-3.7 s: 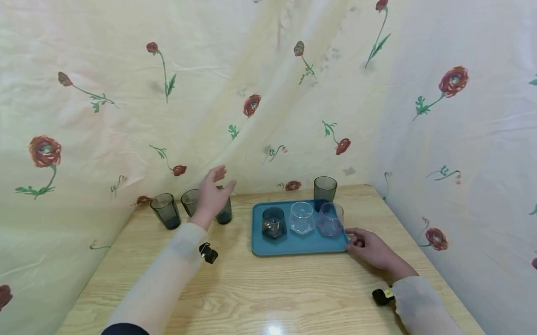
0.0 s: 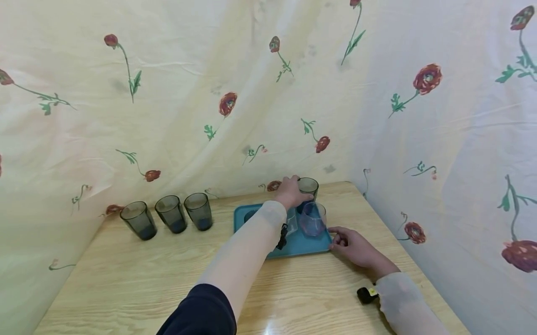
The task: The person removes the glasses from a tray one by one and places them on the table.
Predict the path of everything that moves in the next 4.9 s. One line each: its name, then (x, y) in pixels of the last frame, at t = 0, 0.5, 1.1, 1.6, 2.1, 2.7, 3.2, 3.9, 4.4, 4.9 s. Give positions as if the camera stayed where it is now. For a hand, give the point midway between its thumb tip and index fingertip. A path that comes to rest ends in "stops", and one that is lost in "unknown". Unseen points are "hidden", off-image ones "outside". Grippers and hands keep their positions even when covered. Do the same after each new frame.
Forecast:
tall smoky gray glass: (307, 193) (307, 190) (302, 185) (288, 181) (259, 179) (226, 195) (219, 216) (219, 221) (219, 218) (220, 214)
left hand: (314, 187) (315, 184) (310, 178) (295, 172) (265, 171) (234, 186) (227, 206) (225, 211) (223, 220) (224, 219)

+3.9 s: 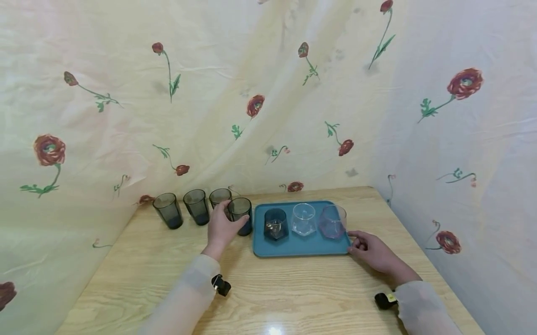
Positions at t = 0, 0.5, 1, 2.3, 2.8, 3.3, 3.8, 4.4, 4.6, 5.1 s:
short smoky faceted glass: (276, 224) (276, 224) (276, 224) (276, 224) (276, 224) (277, 225) (275, 224) (261, 220) (246, 223) (212, 227)
left hand: (247, 208) (245, 217) (245, 215) (251, 214) (276, 219) (286, 220) (286, 219) (271, 215) (256, 220) (222, 224)

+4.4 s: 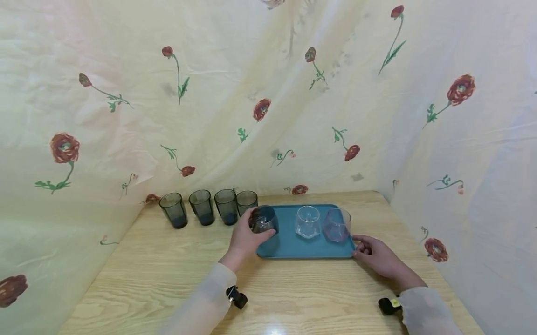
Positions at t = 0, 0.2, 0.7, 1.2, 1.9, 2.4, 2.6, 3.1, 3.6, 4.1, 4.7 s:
short smoky faceted glass: (264, 222) (250, 225) (216, 228) (186, 230) (159, 235) stops
left hand: (275, 218) (260, 222) (227, 225) (194, 226) (166, 233) (164, 234) (164, 233) (164, 232) (164, 233) (152, 227) (159, 213)

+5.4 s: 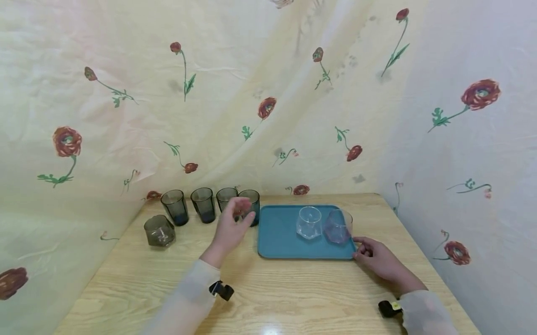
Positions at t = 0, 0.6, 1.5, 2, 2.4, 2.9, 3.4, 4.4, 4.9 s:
clear faceted glass: (309, 222) (309, 222) (310, 222) (309, 222) (310, 221) (309, 221) (305, 218) (275, 216) (260, 219)
left hand: (261, 206) (304, 215) (316, 219) (320, 219) (319, 217) (319, 217) (315, 214) (286, 213) (269, 215)

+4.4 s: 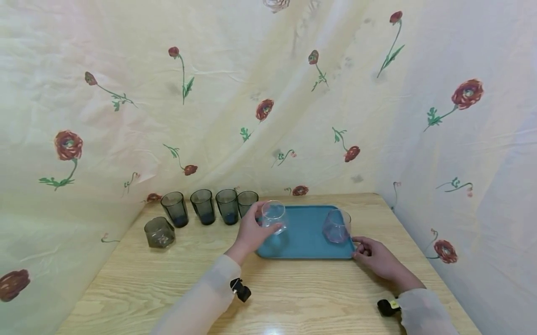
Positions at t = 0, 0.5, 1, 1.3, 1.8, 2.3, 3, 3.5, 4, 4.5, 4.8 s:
clear faceted glass: (274, 217) (259, 220) (234, 219) (218, 220) (205, 225) (201, 228) stops
left hand: (284, 213) (267, 215) (242, 215) (226, 216) (214, 220) (209, 223) (203, 224) (203, 224) (200, 221) (206, 210) (216, 205)

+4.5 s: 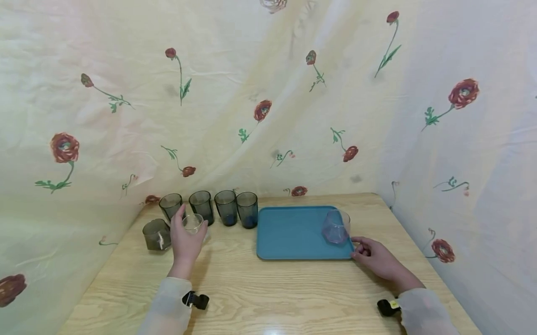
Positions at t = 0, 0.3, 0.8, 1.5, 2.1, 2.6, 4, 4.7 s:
left hand: (204, 212) (214, 207) (250, 205) (295, 209) (322, 219) (335, 222) (346, 223) (346, 225)

